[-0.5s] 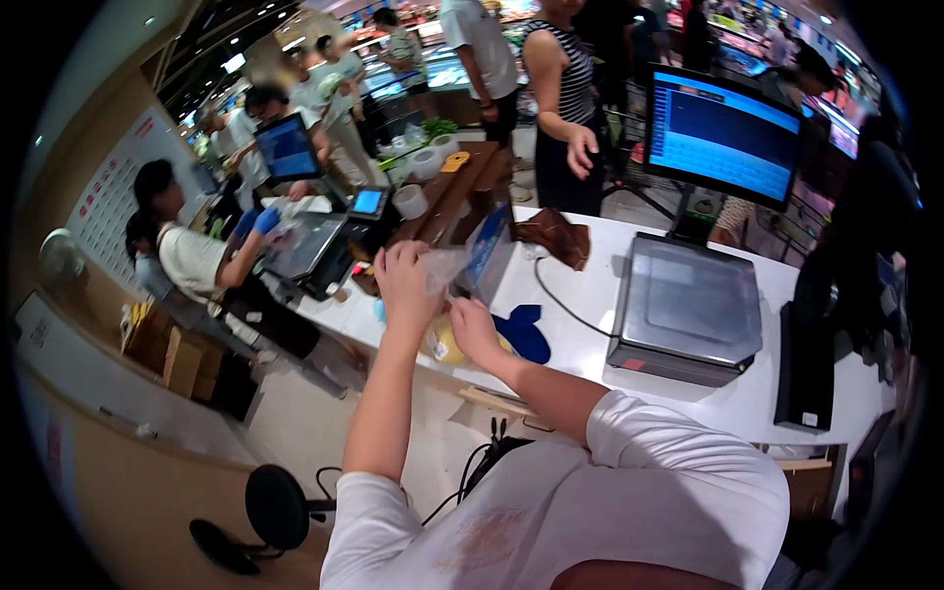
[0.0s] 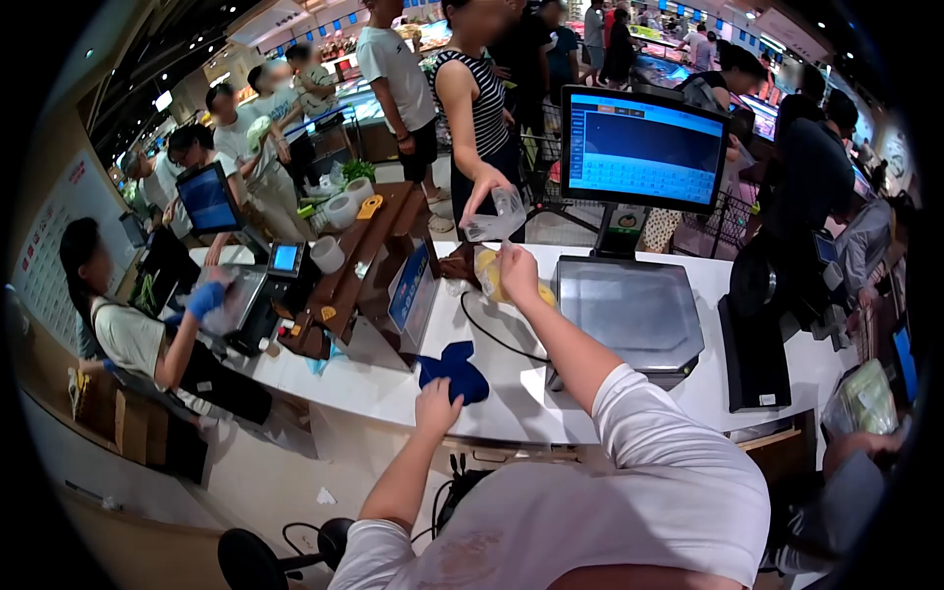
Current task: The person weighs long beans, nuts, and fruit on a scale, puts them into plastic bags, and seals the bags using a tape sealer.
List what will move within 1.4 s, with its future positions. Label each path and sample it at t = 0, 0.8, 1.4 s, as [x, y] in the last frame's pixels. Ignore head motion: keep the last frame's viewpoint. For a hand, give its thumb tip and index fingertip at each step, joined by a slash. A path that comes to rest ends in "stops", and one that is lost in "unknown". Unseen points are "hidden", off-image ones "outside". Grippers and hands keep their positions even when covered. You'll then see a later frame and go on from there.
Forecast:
clear plastic bag of yellow fruit: [499, 268] [491, 162] hidden
right hand: [505, 247]/[501, 257] [480, 228]/[487, 210] [500, 423]/[498, 416]

